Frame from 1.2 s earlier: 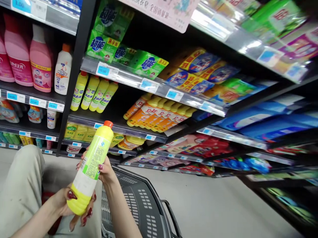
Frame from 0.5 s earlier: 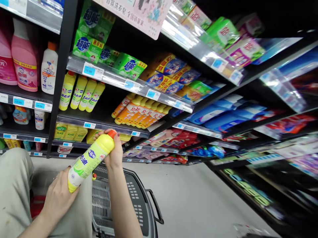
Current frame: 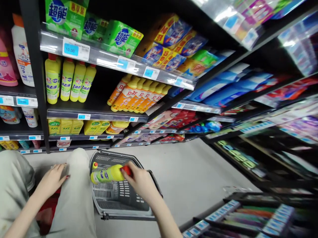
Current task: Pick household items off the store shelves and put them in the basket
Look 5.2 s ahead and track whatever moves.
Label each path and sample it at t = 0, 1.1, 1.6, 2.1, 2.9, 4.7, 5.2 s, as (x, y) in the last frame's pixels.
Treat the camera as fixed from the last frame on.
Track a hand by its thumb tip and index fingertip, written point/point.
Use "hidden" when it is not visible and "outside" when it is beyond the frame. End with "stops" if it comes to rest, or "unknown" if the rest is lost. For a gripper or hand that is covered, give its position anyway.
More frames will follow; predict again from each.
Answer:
yellow dish soap bottle with red cap: (110, 174) (99, 159) hidden hidden hidden hidden hidden
yellow dish soap bottle with red cap: (53, 79) (53, 79) (53, 84) (69, 131) (76, 156) hidden hidden
right hand: (121, 168)/(124, 171) (97, 148)/(100, 153) (45, 81)/(53, 76) (71, 117)/(69, 117) (86, 126)/(82, 130) unknown

